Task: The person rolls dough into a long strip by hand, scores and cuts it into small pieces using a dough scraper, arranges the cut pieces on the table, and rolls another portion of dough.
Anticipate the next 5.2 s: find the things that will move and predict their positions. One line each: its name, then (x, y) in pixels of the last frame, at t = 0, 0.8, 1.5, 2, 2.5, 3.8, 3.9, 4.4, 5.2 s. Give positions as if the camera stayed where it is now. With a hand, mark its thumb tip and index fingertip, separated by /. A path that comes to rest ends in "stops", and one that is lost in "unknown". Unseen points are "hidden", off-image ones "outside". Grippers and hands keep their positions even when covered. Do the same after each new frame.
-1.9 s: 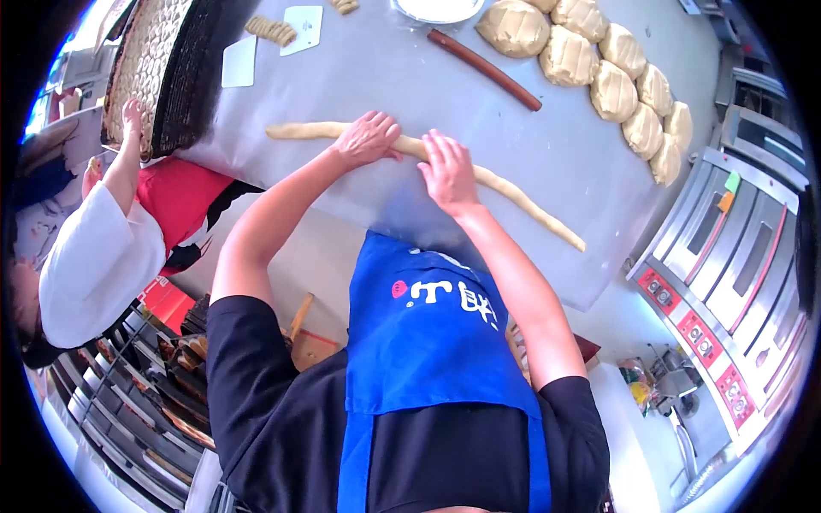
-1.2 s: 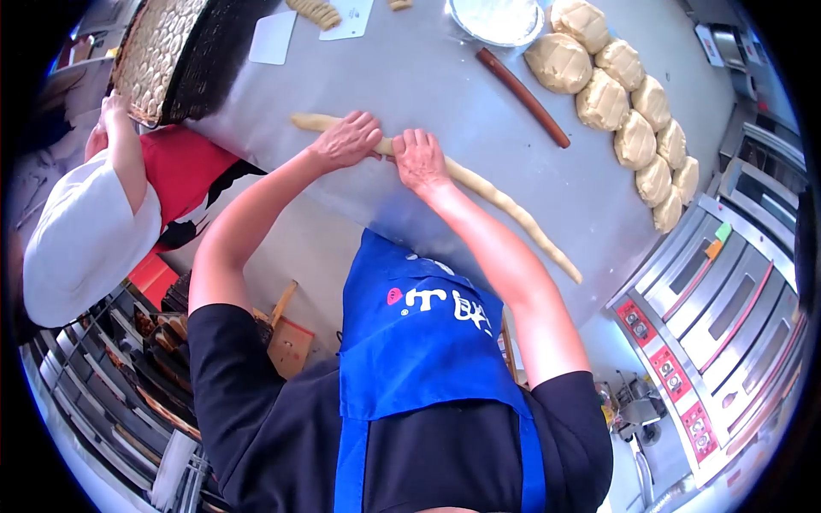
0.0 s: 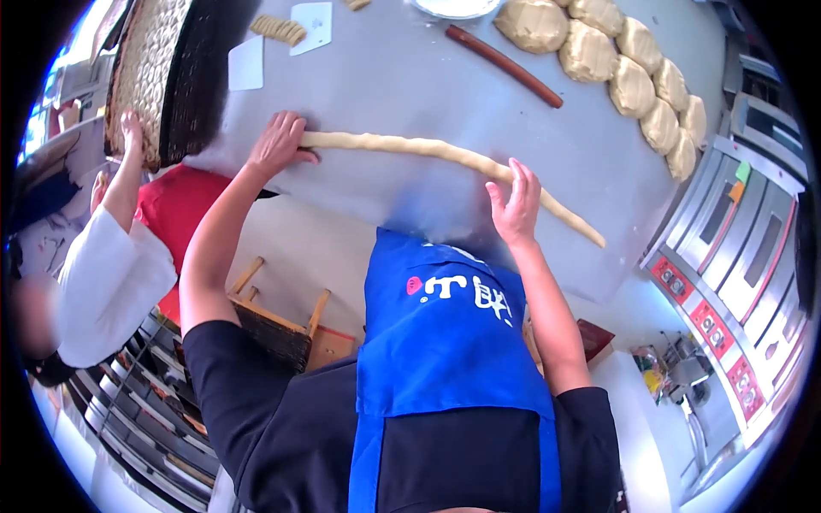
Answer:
long dough strip: (443, 150) (464, 162) (478, 158) (482, 161) (459, 153) stops
left hand: (317, 158)/(306, 127) (518, 195)/(537, 155) (545, 205)/(559, 170) (571, 222)/(580, 194) (370, 69)/(345, 56) (331, 22)/(306, 3) (329, 19)/(305, 1) (265, 67)/(222, 71) (237, 59)/(235, 59)
right hand: (489, 183)/(513, 160) (524, 188)/(554, 170) (581, 211)/(603, 189) (609, 246)/(630, 234) (584, 274)/(598, 266) (580, 283)/(586, 274) (579, 283)/(585, 274) (581, 286)/(586, 278) (584, 281)/(589, 272)

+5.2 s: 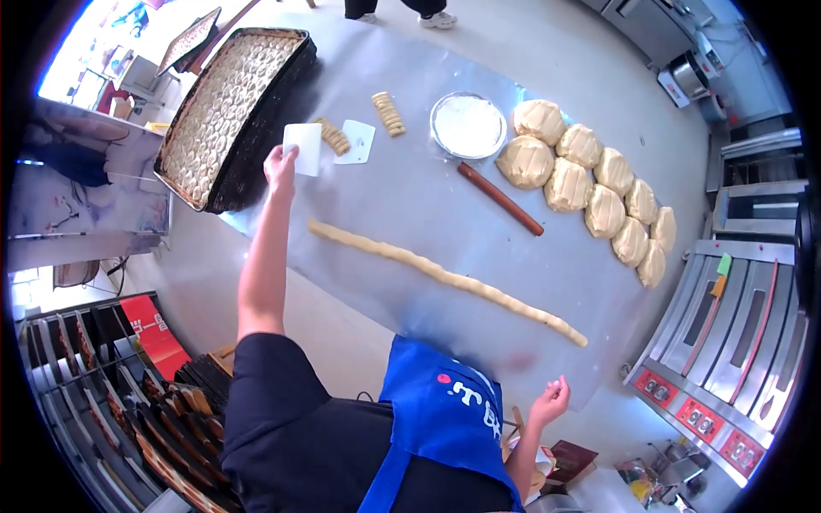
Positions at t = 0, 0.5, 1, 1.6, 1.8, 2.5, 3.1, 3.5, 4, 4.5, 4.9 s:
long dough strip: (444, 276) (444, 276) (444, 276) (444, 276) (444, 276) (444, 276) (460, 269) (453, 269) stops
plain white dough scraper: (303, 147) (508, 291) (590, 375) (614, 381) (608, 379) (607, 374) (607, 363) (595, 348) stops
left hand: (296, 148)/(293, 148) (491, 290)/(495, 290) (560, 349)/(559, 341) (601, 374)/(600, 370) (590, 373)/(589, 369) (576, 371)/(575, 367) (579, 351)/(590, 335) (583, 351)/(589, 337) (580, 349)/(584, 339) (573, 352)/(592, 330) (572, 353)/(575, 343)
right hand: (557, 384)/(562, 376) (539, 326)/(568, 304) (594, 377)/(596, 373) (618, 385)/(617, 377) (610, 383)/(612, 374) (611, 376)/(610, 369) (605, 368)/(602, 371) (591, 353)/(589, 357) unknown

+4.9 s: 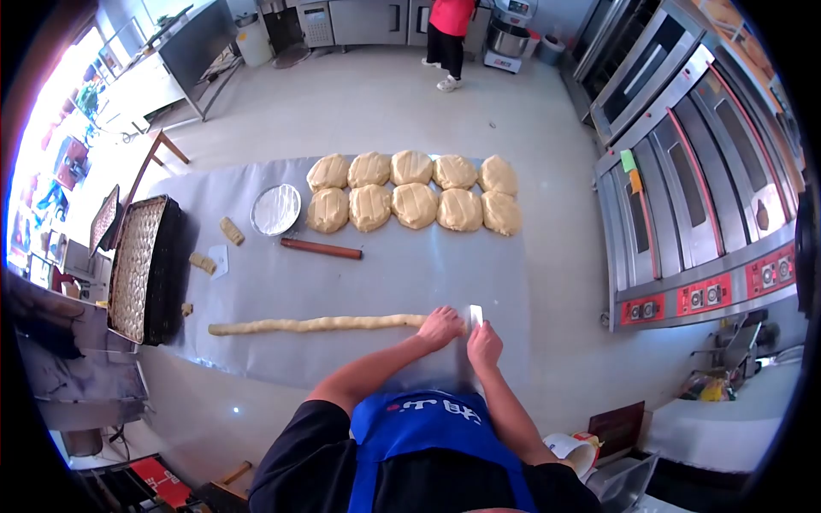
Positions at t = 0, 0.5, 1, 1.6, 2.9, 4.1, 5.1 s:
long dough strip: (336, 322) (338, 323) (334, 322) (340, 322) (354, 322) stops
plain white dough scraper: (476, 317) (476, 317) (476, 318) (476, 317) (475, 314) (459, 317) (447, 317)
left hand: (459, 335)/(457, 325) (459, 340)/(462, 318) (441, 337)/(444, 310) (452, 330)/(450, 314) (460, 325)/(460, 319) (454, 323)/(454, 316) (445, 326)/(443, 319)
right hand: (477, 324)/(479, 329) (477, 323)/(480, 328) (475, 323)/(478, 325) (477, 325)/(481, 329) (476, 327)/(480, 328) (459, 328)/(463, 327) (448, 333)/(452, 331)

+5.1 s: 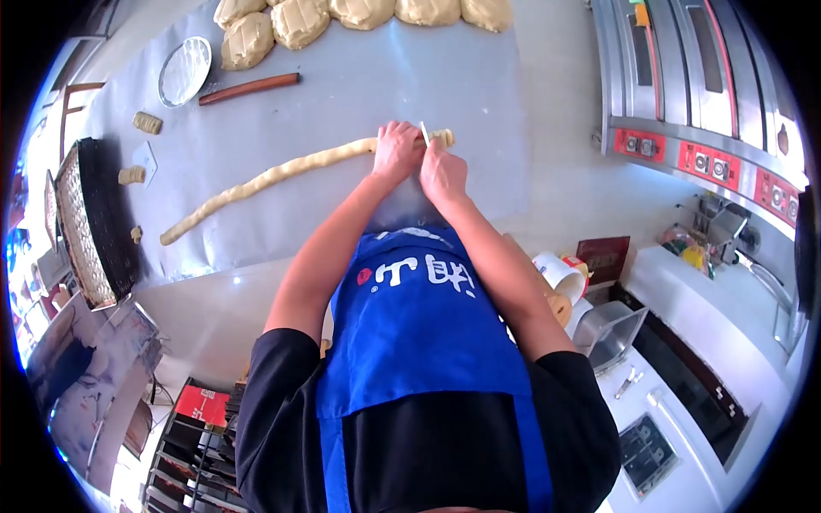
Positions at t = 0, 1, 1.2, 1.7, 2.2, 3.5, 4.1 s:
long dough strip: (304, 163) (297, 166) (295, 166) (294, 167) (291, 167) (289, 168) (284, 169)
plain white dough scraper: (425, 135) (417, 139) (416, 144) (406, 145) (396, 144) (382, 142) (378, 147)
left hand: (423, 147)/(419, 138) (406, 146)/(404, 137) (401, 150)/(400, 138) (395, 151)/(394, 140) (387, 151)/(386, 141) (367, 152)/(365, 139) (359, 153)/(356, 144)
right hand: (428, 156)/(433, 153) (417, 152)/(425, 149) (419, 158)/(427, 154) (406, 159)/(414, 157) (399, 160)/(406, 156) (382, 151)/(391, 149) (381, 153)/(390, 150)

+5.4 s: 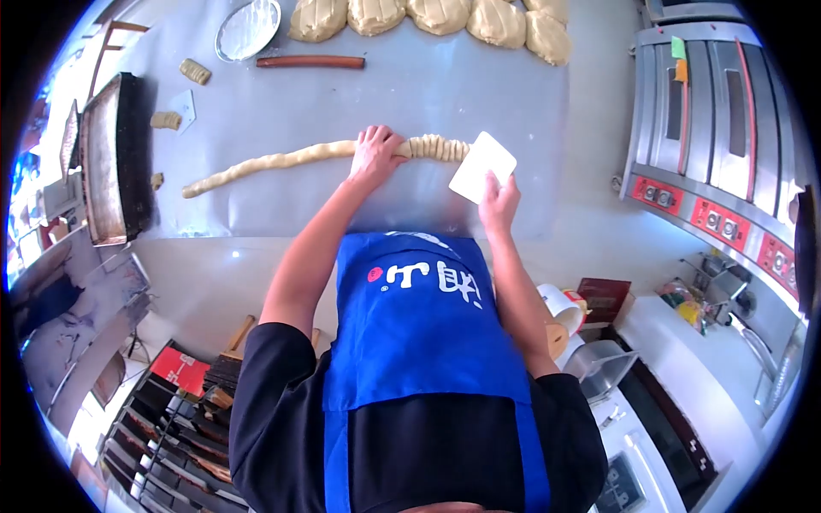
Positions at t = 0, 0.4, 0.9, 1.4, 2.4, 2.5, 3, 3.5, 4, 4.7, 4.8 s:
long dough strip: (341, 149) (341, 148) (315, 154) (324, 151) (330, 149) (328, 149) (326, 149) (324, 150) (320, 151) stops
plain white dough scraper: (482, 168) (478, 167) (474, 177) (459, 179) (399, 139) (398, 137) (392, 139) (385, 139) (381, 140) (373, 146) (371, 142)
left hand: (405, 163)/(403, 141) (409, 165)/(407, 141) (394, 164)/(389, 145) (399, 164)/(397, 147) (399, 151)/(398, 143) (397, 148)/(395, 139) (392, 154)/(390, 143) (383, 153)/(382, 142) (377, 153)/(376, 143) (363, 154)/(363, 142) (365, 152)/(364, 140)
right hand: (488, 172)/(491, 168) (489, 166)/(489, 157) (479, 191)/(488, 180) (457, 190)/(467, 178) (401, 160)/(405, 162) (400, 154)/(404, 157) (395, 161)/(400, 164) (388, 161)/(391, 164) (378, 157)/(388, 161) (374, 158)/(383, 163) (370, 160)/(378, 163)

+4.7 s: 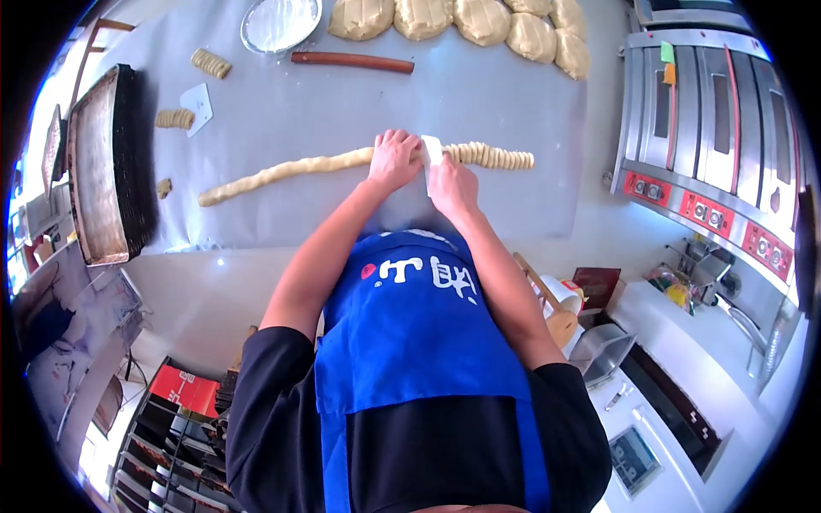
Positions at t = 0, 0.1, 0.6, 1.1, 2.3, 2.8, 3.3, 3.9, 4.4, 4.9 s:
long dough strip: (364, 156) (365, 156) (359, 155) (347, 162) (363, 157) (360, 158) (357, 158) (354, 161) (351, 161) (346, 161)
plain white dough scraper: (431, 153) (426, 149) (416, 142) (416, 146) (420, 151) (415, 148) (411, 148) (396, 150) (387, 144) (382, 145)
left hand: (417, 160)/(416, 148) (419, 159)/(417, 146) (409, 155)/(407, 149) (409, 159)/(405, 151) (408, 158)/(405, 149) (404, 154)/(401, 145) (397, 155)/(396, 143) (391, 159)/(387, 149) (383, 162)/(381, 150) (377, 157)/(373, 146)
right hand: (433, 165)/(440, 169) (426, 167)/(433, 169) (419, 157)/(421, 162) (415, 160)/(422, 159) (425, 167)/(429, 170) (417, 160)/(423, 163) (413, 161)/(418, 164) (399, 166)/(403, 165) (389, 163)/(394, 164) (386, 160)/(391, 160)

